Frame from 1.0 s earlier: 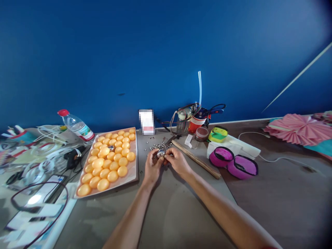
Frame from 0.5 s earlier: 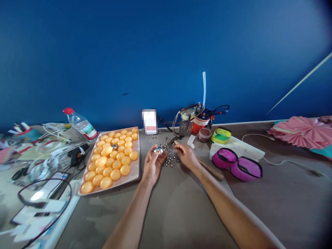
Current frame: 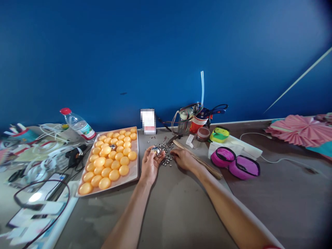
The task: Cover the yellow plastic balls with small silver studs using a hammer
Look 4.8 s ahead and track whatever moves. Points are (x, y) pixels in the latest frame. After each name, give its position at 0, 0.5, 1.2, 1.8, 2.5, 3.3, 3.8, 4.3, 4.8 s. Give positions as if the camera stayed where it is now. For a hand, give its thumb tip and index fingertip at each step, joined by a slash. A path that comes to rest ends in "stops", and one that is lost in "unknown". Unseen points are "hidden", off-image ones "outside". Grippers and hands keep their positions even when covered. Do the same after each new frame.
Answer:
silver-studded ball: (157, 151) (156, 151) (157, 151) (160, 150) (161, 152) (163, 154) (159, 150) (160, 151) (162, 152)
left hand: (155, 150)/(154, 147) (153, 151)/(152, 148) (155, 151)/(155, 147) (161, 154)/(158, 148) (163, 155)/(159, 149) (166, 157)/(161, 150) (159, 153)/(155, 146) (162, 154)/(159, 148) (159, 153)/(158, 149)
right hand: (175, 157)/(169, 155) (175, 156)/(171, 156) (173, 150)/(173, 150) (167, 153)/(168, 152) (166, 155)/(166, 155) (166, 155)/(168, 154) (177, 146)/(175, 146) (180, 149)/(178, 144) (184, 150)/(182, 146)

